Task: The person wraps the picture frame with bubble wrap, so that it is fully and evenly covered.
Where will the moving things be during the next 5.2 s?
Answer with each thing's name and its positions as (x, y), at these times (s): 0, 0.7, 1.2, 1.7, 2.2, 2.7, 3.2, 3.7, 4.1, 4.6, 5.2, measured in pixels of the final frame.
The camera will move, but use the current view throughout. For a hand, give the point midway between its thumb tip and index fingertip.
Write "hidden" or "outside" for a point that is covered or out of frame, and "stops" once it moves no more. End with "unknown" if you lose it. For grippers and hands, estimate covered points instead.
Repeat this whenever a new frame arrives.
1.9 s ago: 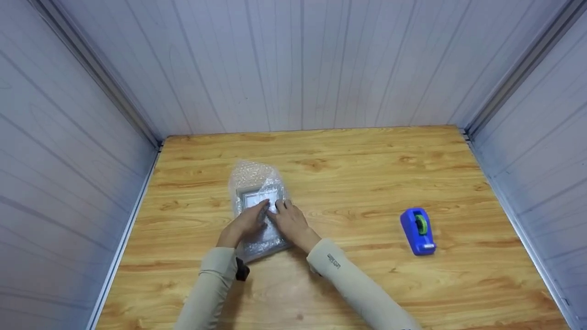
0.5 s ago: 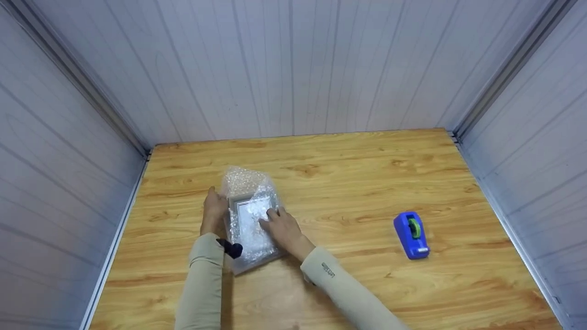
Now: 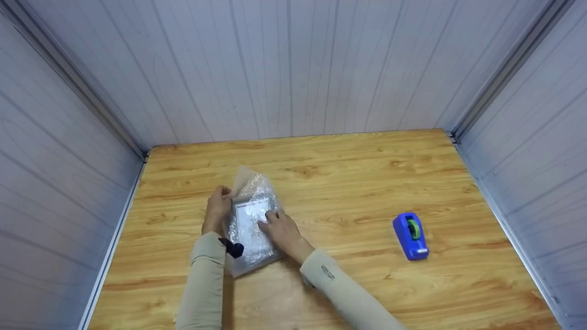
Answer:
left hand: (226, 191) (243, 181) (241, 188) (244, 203) (247, 215) (253, 222) stops
right hand: (261, 223) (261, 223) (260, 223) (261, 223) (260, 224) (260, 223) (261, 214) (266, 209) stops

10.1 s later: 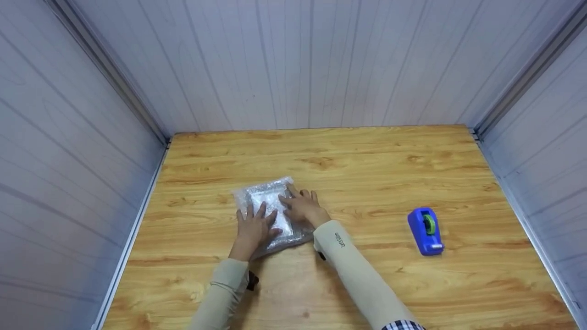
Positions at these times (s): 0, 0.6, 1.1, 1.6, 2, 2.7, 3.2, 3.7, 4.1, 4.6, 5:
right hand: (278, 202) (279, 202) (279, 202) (279, 202) (281, 202) (301, 200) (325, 201) (360, 207) (390, 213) (416, 220) (435, 226)

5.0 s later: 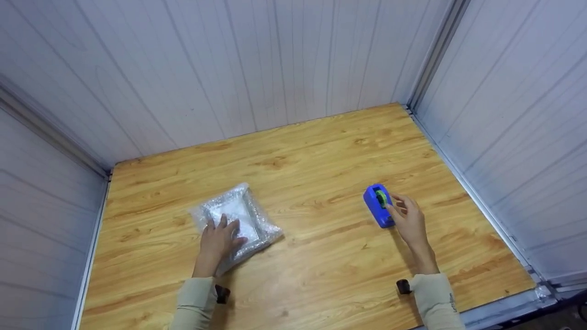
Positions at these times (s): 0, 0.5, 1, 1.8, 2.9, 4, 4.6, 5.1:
right hand: (386, 199) (388, 206) (386, 207) (386, 207) (390, 210) (391, 209) (392, 215) (394, 217)

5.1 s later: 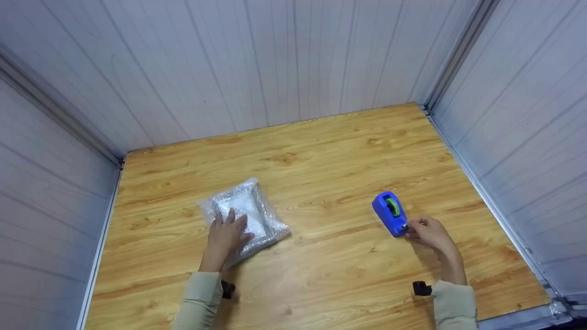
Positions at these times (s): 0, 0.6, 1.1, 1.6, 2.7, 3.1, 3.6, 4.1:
strip of clear tape: hidden (406, 231) (406, 231) (406, 233) (408, 235) (410, 234) (402, 221) (378, 204)
right hand: (406, 222) (409, 229) (408, 232) (407, 232) (410, 234) (409, 232) (399, 219) (375, 203)

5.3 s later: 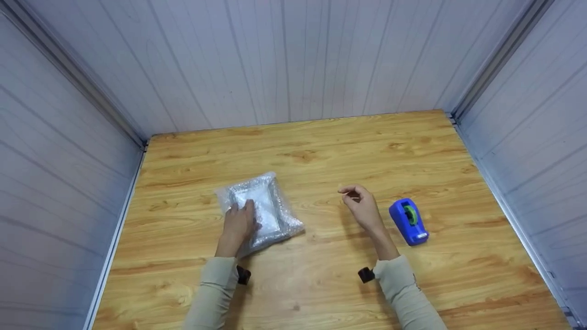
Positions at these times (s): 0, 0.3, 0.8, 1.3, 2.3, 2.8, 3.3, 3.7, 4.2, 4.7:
strip of clear tape: (342, 194) (326, 196) (303, 204) (284, 205) (260, 204) (255, 203) stops
right hand: (338, 192) (323, 195) (301, 203) (280, 204) (258, 203) stops

